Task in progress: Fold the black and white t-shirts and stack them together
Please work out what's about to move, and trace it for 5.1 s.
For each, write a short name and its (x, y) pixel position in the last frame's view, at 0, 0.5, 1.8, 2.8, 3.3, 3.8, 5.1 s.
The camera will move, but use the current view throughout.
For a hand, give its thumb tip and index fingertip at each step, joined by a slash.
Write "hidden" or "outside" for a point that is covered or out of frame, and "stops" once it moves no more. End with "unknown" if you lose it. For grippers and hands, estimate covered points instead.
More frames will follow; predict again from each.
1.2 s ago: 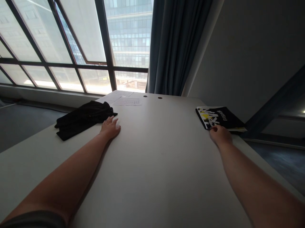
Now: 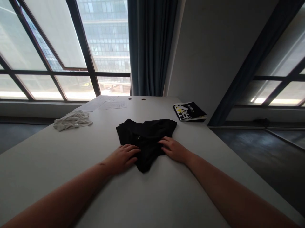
black Nike t-shirt: (145, 139) (136, 144) (134, 140) (143, 148) (149, 156) (146, 164) (135, 169)
left hand: (137, 158)/(141, 152) (114, 139)/(106, 144) (132, 157)/(136, 146) (134, 178)/(132, 180) (128, 160)/(121, 164) (126, 164)/(115, 175) (116, 154)/(104, 161)
right hand: (163, 148)/(157, 143) (154, 156)/(153, 158) (158, 148)/(154, 141) (170, 137)/(170, 140) (178, 133)/(177, 134) (178, 144)/(175, 143) (172, 155)/(173, 151)

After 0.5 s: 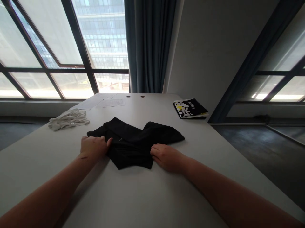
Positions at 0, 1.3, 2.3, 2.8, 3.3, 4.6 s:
black Nike t-shirt: (134, 143) (132, 139) (141, 148) (147, 157) (145, 165) (133, 171)
left hand: (111, 139)/(103, 144) (130, 157)/(134, 146) (131, 181)/(129, 183) (125, 163)/(117, 166) (123, 167)/(111, 177) (113, 155)/(100, 162)
right hand: (153, 156)/(152, 158) (157, 148)/(153, 140) (170, 135)/(170, 138) (179, 131)/(178, 132) (178, 143)/(176, 142) (172, 155)/(173, 150)

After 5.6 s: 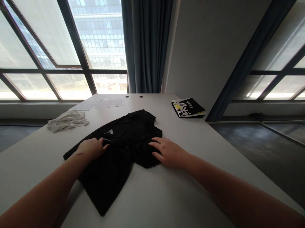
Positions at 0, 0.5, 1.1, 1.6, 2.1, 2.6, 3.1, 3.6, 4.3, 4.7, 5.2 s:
black Nike t-shirt: (119, 152) (144, 172) (149, 180) (150, 179) (151, 179) (150, 182) (148, 189) (148, 193) (148, 184) stops
left hand: (110, 144)/(102, 141) (133, 174)/(132, 178) (121, 144)/(115, 147) (116, 140)/(116, 134) unknown
right hand: (152, 155)/(148, 145) (175, 133)/(172, 132) (172, 133)/(169, 128) (181, 133)/(181, 131) (189, 129)/(189, 128) (160, 136)/(159, 136) (165, 137)/(163, 137) (177, 150)/(172, 147) (163, 135)/(163, 129) (166, 132)/(167, 126) (167, 127)/(169, 123)

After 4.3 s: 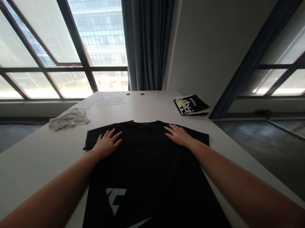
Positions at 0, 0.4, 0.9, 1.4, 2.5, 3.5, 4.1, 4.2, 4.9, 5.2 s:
black Nike t-shirt: (150, 190) (150, 190) (150, 190) (151, 166) (156, 183) (155, 172) stops
left hand: (121, 140)/(121, 132) (115, 135)/(109, 133) (131, 128)/(130, 122) (132, 122)/(132, 117) (92, 215)/outside (126, 122)/(124, 118) (124, 119)/(119, 116) (120, 119)/(116, 117) (103, 123)/(101, 120) (133, 122)/(131, 118)
right hand: (165, 134)/(165, 127) (169, 130)/(170, 124) (170, 126)/(171, 121) (163, 123)/(161, 118) (182, 126)/(183, 123) (181, 124)/(182, 121) (181, 123)/(183, 119) (181, 123)/(184, 119) (184, 123)/(185, 121) (181, 124)/(182, 120)

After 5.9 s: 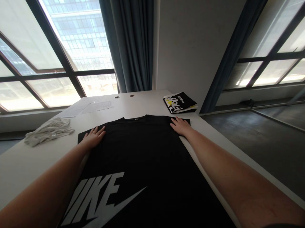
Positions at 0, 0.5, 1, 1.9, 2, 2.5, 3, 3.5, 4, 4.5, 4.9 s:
black Nike t-shirt: (145, 179) (146, 178) (145, 178) (146, 179) (146, 179) (147, 179) (148, 180) (145, 180) (145, 180) (144, 160) (144, 160)
right hand: (170, 124)/(172, 119) (184, 121)/(189, 119) (187, 117)/(188, 114) (175, 119)/(172, 117) (173, 119)/(170, 117) (151, 139)/(147, 131) (148, 142)/(145, 134) (150, 135)/(147, 131) (149, 138)/(146, 133) (149, 139)/(146, 133) (158, 128)/(158, 121)

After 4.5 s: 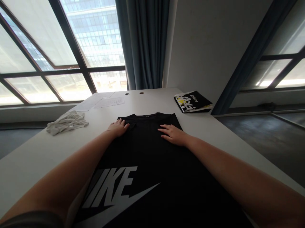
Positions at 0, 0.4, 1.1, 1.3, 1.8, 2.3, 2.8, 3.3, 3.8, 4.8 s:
black Nike t-shirt: (155, 175) (155, 175) (155, 175) (155, 175) (155, 175) (155, 175) (143, 160) (144, 163) (137, 159) (154, 155)
left hand: (129, 125)/(127, 121) (131, 127)/(128, 121) (132, 121)/(130, 115) (132, 119)/(130, 114) (115, 142)/(115, 134) (104, 156)/(106, 143) (99, 161)/(96, 165) (94, 175)/(93, 176) (86, 172)/(98, 151) (121, 214)/(138, 182)
right hand: (161, 137)/(157, 131) (170, 127)/(170, 120) unknown

